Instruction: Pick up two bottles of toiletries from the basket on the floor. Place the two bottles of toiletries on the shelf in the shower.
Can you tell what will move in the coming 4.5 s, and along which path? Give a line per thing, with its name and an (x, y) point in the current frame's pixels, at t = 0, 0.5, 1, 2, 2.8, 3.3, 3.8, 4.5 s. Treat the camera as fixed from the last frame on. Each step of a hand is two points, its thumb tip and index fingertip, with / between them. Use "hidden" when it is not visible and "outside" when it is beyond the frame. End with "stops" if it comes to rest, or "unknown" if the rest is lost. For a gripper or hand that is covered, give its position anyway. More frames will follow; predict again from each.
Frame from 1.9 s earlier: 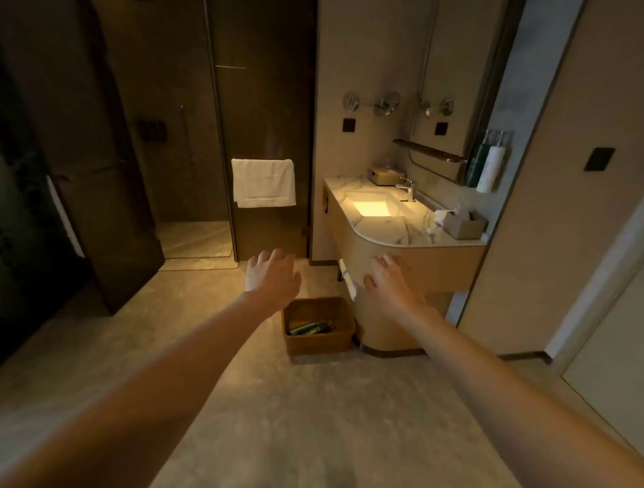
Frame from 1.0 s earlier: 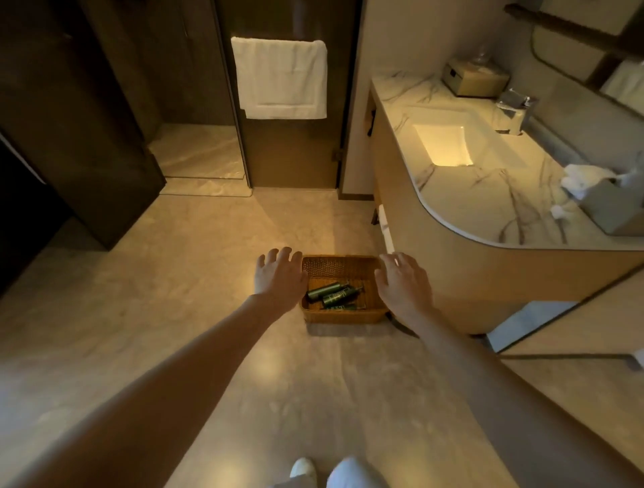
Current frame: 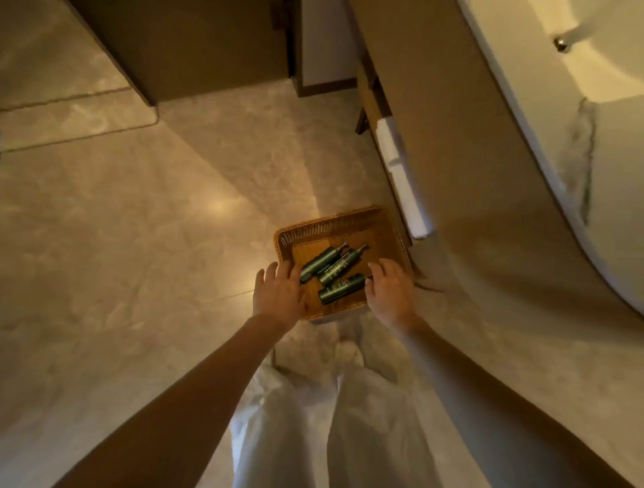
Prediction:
dark green pump bottle: (319, 263) (319, 263) (319, 263) (318, 251) (253, 216) outside outside outside
dark green pump bottle: (340, 267) (340, 267) (340, 267) (335, 261) (332, 224) (114, 114) outside outside
left hand: (306, 286)/(299, 262) (299, 275)/(301, 261) (318, 272)/(319, 254) (319, 264)/(313, 245) (267, 238)/(243, 198) (1, 151)/outside outside outside
right hand: (368, 279)/(372, 264) (325, 285)/(333, 272) (335, 268)/(344, 258) (329, 257)/(337, 263) (313, 232)/(339, 211) (98, 144)/(136, 82) outside outside

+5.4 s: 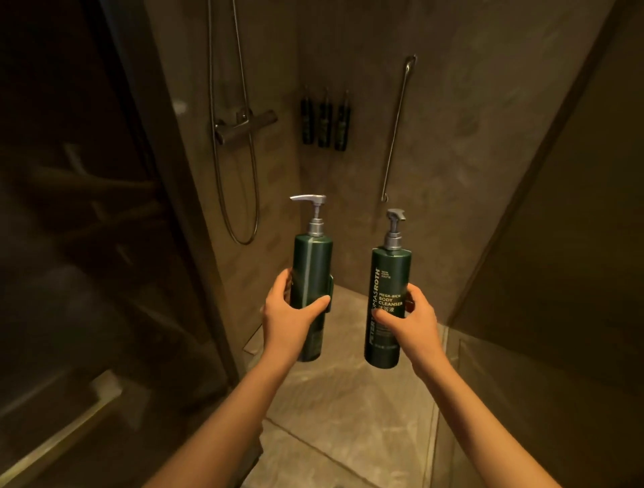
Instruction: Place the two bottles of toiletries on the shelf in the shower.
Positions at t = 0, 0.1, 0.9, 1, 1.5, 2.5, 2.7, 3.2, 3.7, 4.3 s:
dark green pump bottle: (311, 290) (319, 254) (303, 143) (298, 133) (271, 105) (158, 19) (137, 29) (113, 29) (112, 28) (153, 33)
dark green pump bottle: (387, 301) (390, 262) (345, 139) (336, 132) (289, 107) (186, 22) (172, 25) (155, 36) (152, 35) (171, 35)
left hand: (328, 297)/(298, 265) (335, 259)/(304, 232) (313, 148)/(287, 135) (306, 140)/(283, 125) (273, 119)/(247, 105) (147, 35)/(106, 1) (127, 45)/(81, 15) (105, 45)/(52, 17) (105, 43)/(51, 15) (203, 129)/(182, 129)
right hand: (373, 312)/(389, 283) (377, 272)/(392, 247) (337, 148)/(344, 134) (329, 141)/(336, 128) (284, 121)/(282, 106) (177, 37)/(165, 9) (163, 40)/(152, 11) (148, 50)/(131, 22) (144, 48)/(129, 20) (209, 105)/(195, 96)

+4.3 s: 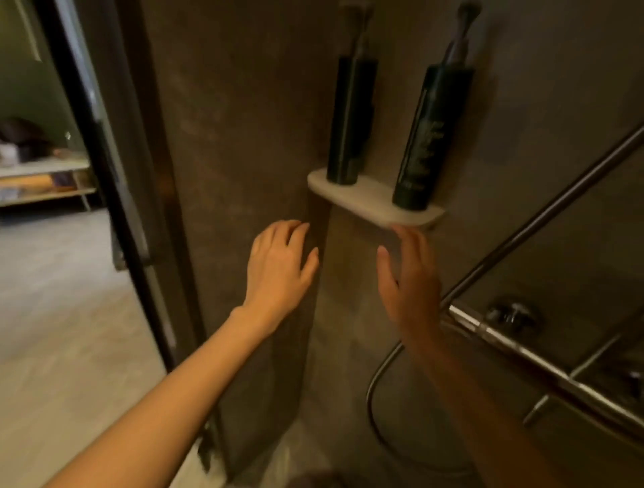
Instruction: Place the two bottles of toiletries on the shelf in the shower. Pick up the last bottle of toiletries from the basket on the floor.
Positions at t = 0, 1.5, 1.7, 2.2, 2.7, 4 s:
left hand: (314, 250)/(303, 229) outside outside outside outside outside
right hand: (382, 247)/(391, 225) outside outside outside outside outside

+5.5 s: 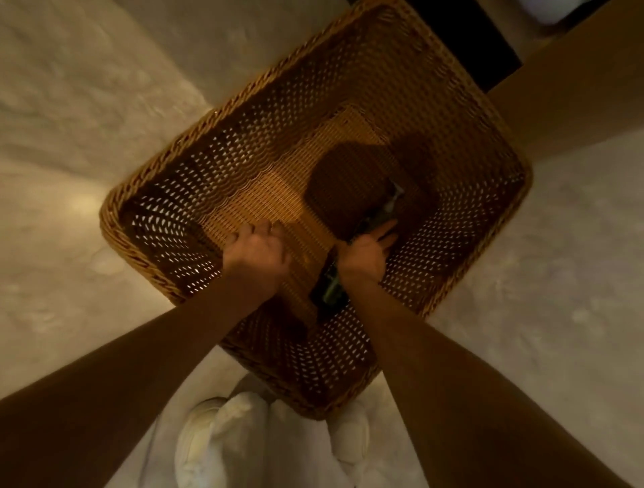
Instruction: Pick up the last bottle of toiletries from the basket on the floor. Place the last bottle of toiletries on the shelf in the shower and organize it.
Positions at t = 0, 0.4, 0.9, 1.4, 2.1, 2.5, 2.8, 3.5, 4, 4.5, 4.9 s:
dark green pump bottle: (344, 267) (336, 238) hidden hidden hidden hidden hidden hidden hidden hidden hidden
left hand: (288, 248)/(276, 221) (280, 241)/(282, 252) unknown
right hand: (336, 242)/(395, 223) (307, 233)/(347, 209) unknown

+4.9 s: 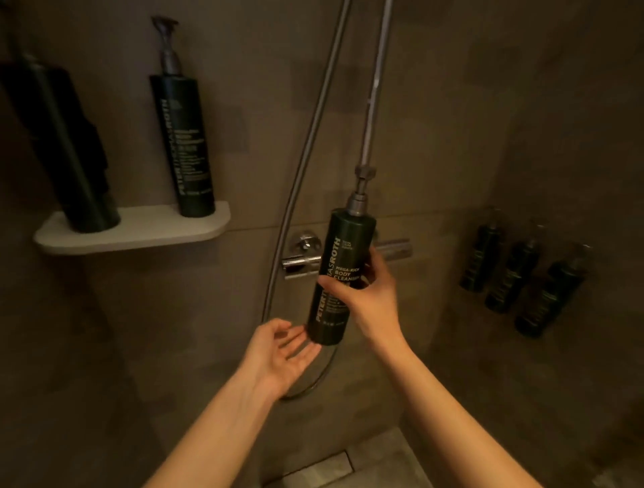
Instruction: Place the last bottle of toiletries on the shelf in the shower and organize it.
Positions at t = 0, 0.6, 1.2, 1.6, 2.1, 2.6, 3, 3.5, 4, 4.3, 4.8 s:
dark green pump bottle: (341, 273) (210, 189) (122, 139) (134, 149) (132, 146) (136, 147) (136, 147) (129, 143) (126, 143) stops
left hand: (297, 329)/(307, 328) (178, 272)/(181, 267) (95, 207)/(109, 208) (113, 210)/(116, 213) (153, 217)/(119, 188) (112, 194)/(77, 156) (100, 173)/(40, 126) (93, 173)/(24, 131) (87, 173)/(27, 124) (91, 166)/(11, 132) (93, 168)/(28, 133)
right hand: (321, 283)/(348, 245) (189, 201)/(201, 147) (85, 132)/(122, 92) (97, 140)/(139, 108) (111, 155)/(153, 115) (149, 151)/(166, 122) (135, 184)/(160, 133) (111, 187)/(161, 146) (106, 162)/(154, 126) (100, 160)/(152, 126) (101, 160)/(150, 123)

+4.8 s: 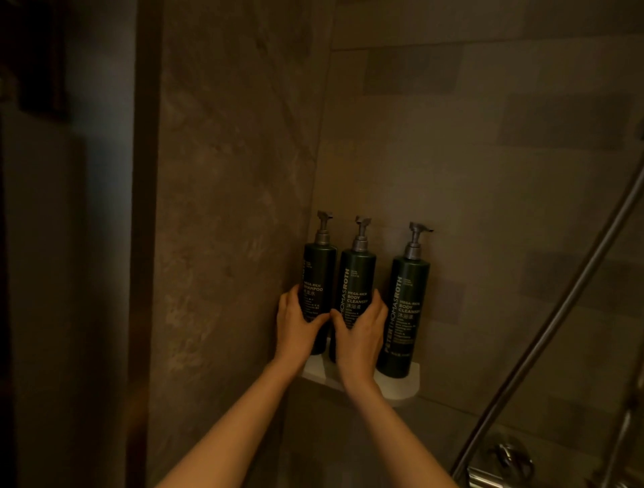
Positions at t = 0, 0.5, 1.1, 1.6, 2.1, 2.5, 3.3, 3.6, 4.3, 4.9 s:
left hand: (328, 312)/(304, 281) (324, 311)/(304, 281) (326, 310)/(304, 279) (322, 310)/(299, 279) (324, 326)/(309, 290) (363, 317)/(336, 280) (364, 314)/(336, 280) stops
right hand: (335, 310)/(376, 288) (337, 307)/(374, 286) (337, 308)/(375, 288) (335, 307)/(372, 288) (349, 329)/(373, 300) (391, 319)/(429, 292) (378, 317)/(408, 296) (381, 319)/(404, 298) (379, 323)/(402, 301) (379, 323)/(402, 303)

